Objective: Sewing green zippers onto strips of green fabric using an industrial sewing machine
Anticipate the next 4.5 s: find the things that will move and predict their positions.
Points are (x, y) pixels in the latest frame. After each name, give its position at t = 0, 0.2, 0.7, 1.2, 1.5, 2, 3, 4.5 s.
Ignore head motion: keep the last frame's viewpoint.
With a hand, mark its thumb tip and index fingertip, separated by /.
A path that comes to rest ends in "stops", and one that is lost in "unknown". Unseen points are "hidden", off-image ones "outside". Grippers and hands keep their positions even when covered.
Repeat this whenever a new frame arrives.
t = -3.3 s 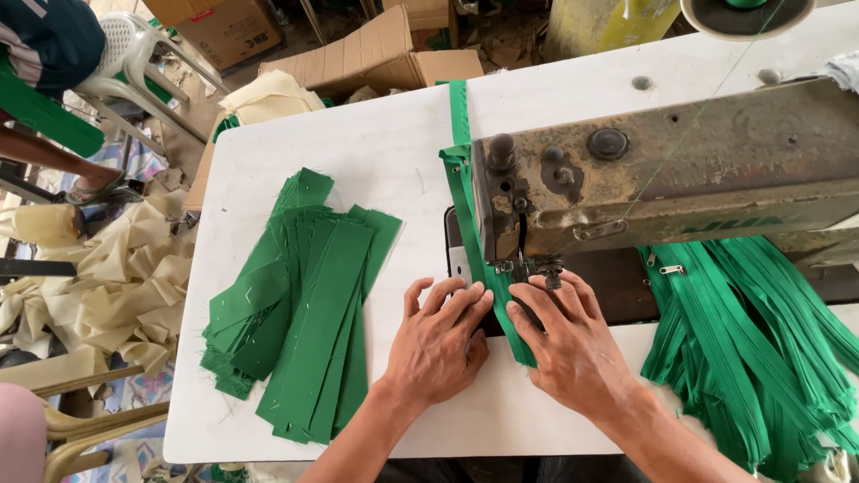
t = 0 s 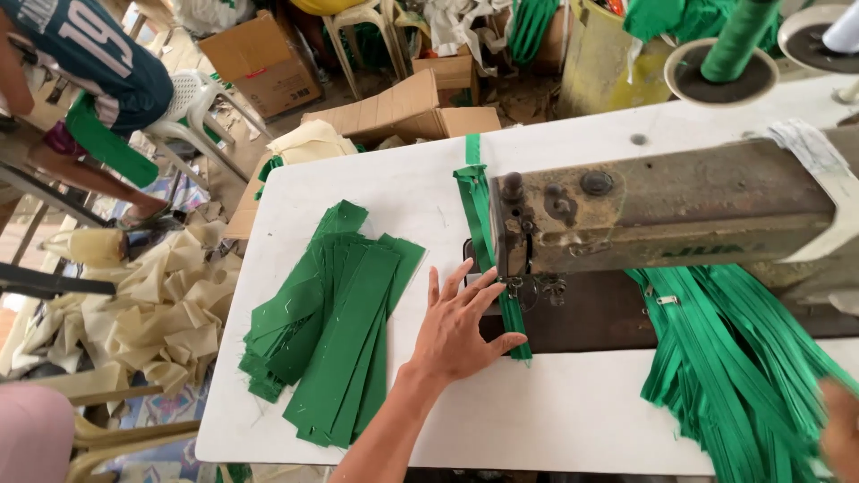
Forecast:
green zipper sewn to fabric strip: (487, 258) (482, 243) (475, 211) (471, 208) (482, 198) stops
green fabric strip: hidden hidden hidden hidden hidden hidden (365, 318) (483, 405)
left hand: (525, 332)/(504, 282) (489, 300)/(495, 271) (492, 261)/(497, 237) (495, 244)/(495, 212) (417, 238)/(404, 204) (354, 318)/(342, 318) (374, 304)/(373, 295) (473, 346)/(461, 315)
right hand: (790, 400)/(796, 393) (555, 460)/(555, 377) (477, 407)/(507, 327) (482, 398)/(509, 327) (505, 414)/(522, 351) (512, 407)/(524, 356) (510, 398)/(524, 365) (501, 416)/(504, 407)

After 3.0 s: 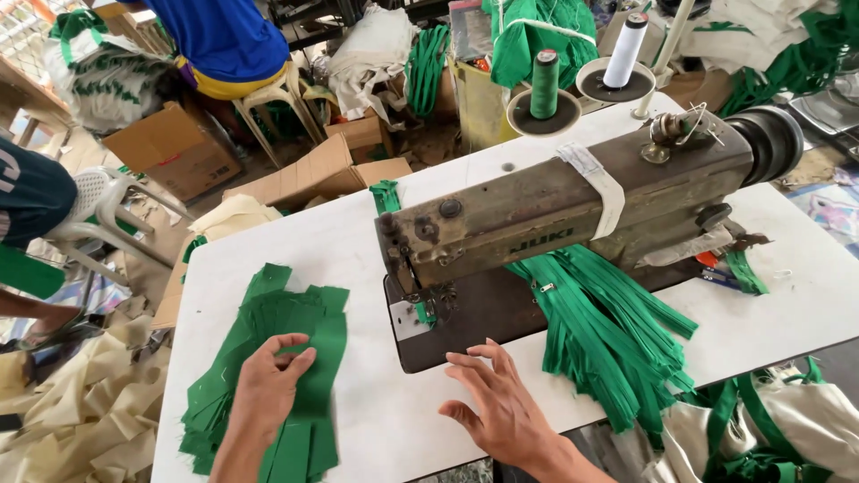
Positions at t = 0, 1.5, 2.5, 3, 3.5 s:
green fabric strip: (306, 369) (422, 420) (458, 419) (447, 409) (460, 419)
left hand: (312, 353)/(311, 346) (403, 369)/(390, 345) (428, 364)/(431, 363) (418, 352)/(431, 368) (423, 369)/(428, 366)
right hand: (443, 406)/(451, 376) (439, 425)/(443, 418) (437, 361)/(435, 362) (440, 358)/(437, 365) (440, 357)/(443, 356)

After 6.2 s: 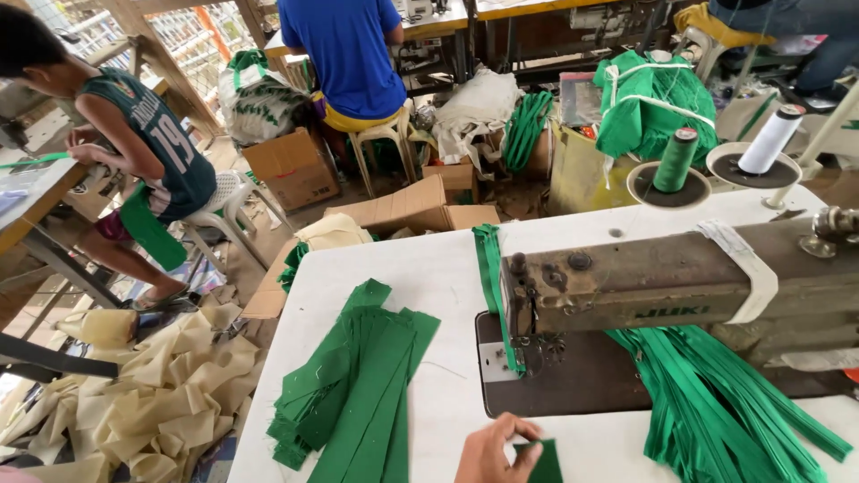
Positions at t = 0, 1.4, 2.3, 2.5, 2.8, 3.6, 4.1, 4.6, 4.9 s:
green fabric strip: (540, 463) outside (530, 480) (529, 469) (529, 458) (528, 458) (526, 476) (521, 482) (535, 478)
green zipper: hidden outside (549, 479) (545, 468) (545, 457) (540, 458) (542, 477) (536, 482) (551, 478)
left hand: (535, 448)/(536, 443) (529, 462)/(546, 449) (544, 441)/(546, 438) (543, 430)/(546, 429) (541, 424)/(544, 424) (539, 417)/(543, 422) (539, 435)/(538, 450) (532, 440)/(535, 445) (542, 441)/(534, 462)
right hand: outside (566, 475)/(565, 468) (553, 432)/(547, 429) (551, 424)/(548, 421) (559, 425)/(549, 405) (564, 417)/(553, 399) (549, 437)/(541, 434) (540, 440)/(531, 437) (543, 444)/(547, 448)

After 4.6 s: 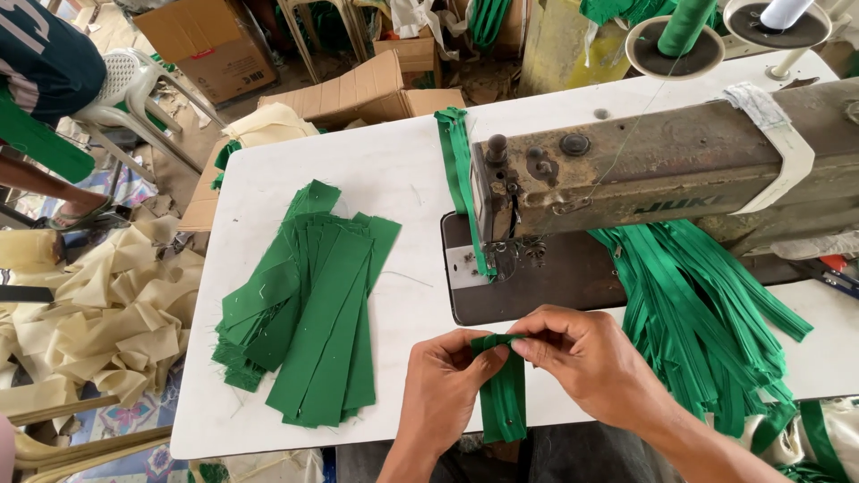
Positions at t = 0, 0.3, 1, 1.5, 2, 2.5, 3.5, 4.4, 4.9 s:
green zipper: (511, 388) (527, 383) (525, 388) (531, 393) (518, 392) (517, 382) (520, 364) stops
left hand: (507, 347)/(511, 351) (518, 347)/(510, 369) (522, 356)/(521, 363) (532, 364)/(523, 360) (513, 355)/(505, 347) (490, 306)/(480, 300) (498, 344)/(500, 306) (497, 356)/(500, 310) (496, 356)/(498, 307)
right hand: (517, 346)/(506, 341) (519, 349)/(523, 351) (523, 348)/(525, 351) (527, 352)/(522, 354) (525, 353)/(516, 349) (504, 295)/(498, 296) (504, 294)/(502, 290) (542, 293)/(502, 288) (521, 316)/(501, 293)

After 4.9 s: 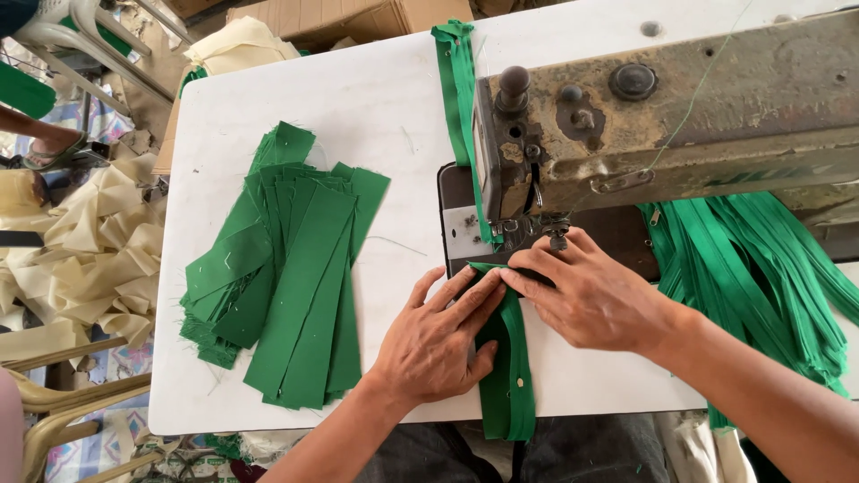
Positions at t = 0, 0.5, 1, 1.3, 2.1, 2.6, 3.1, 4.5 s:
left hand: (496, 343)/(501, 285) (499, 341)/(501, 288) (500, 344)/(503, 287) (499, 343)/(502, 286) (502, 317)/(500, 261) (501, 313)/(497, 256) (501, 311)/(496, 253) (501, 302)/(497, 243)
right hand: (528, 295)/(505, 267) (527, 300)/(512, 277) (529, 303)/(512, 277) (531, 303)/(517, 276) (508, 304)/(506, 256) (507, 302)/(502, 250) (507, 297)/(503, 245) (514, 298)/(507, 245)

